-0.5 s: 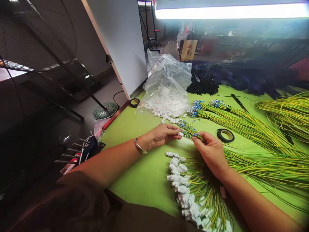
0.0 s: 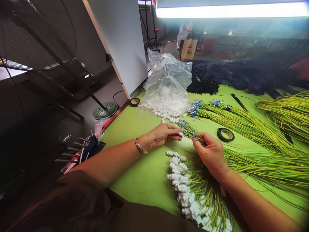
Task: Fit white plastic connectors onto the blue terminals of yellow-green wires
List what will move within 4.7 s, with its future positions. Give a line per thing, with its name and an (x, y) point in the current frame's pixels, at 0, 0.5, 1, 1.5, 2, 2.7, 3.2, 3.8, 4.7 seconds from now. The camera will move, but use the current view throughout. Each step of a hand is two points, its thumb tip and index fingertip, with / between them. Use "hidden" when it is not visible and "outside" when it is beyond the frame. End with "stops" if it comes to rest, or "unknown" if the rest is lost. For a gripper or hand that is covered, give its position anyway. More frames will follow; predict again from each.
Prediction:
white plastic connector: (181, 134) (181, 134) (184, 135) (184, 139) (185, 137) (184, 162) (184, 157) stops
white plastic connector: (163, 121) (163, 121) (163, 121) (163, 121) (163, 121) (163, 121) (165, 121) (179, 132) (181, 134)
yellow-green wire with blue terminal: hidden hidden hidden (217, 153) (216, 153) (200, 165) (201, 161) stops
left hand: (182, 131)/(181, 133) (182, 130)/(182, 132) (185, 133)/(183, 134) (186, 136)/(182, 136) (187, 134)/(182, 134) (185, 162)/(186, 161) (165, 123)/(164, 121) (182, 132)/(181, 128) (184, 137)/(182, 132)
right hand: (194, 139)/(193, 141) (193, 140)/(193, 140) (195, 141)/(193, 140) (191, 144)/(189, 142) (190, 143)/(188, 143) (193, 134)/(194, 140) (189, 138)/(189, 139) stops

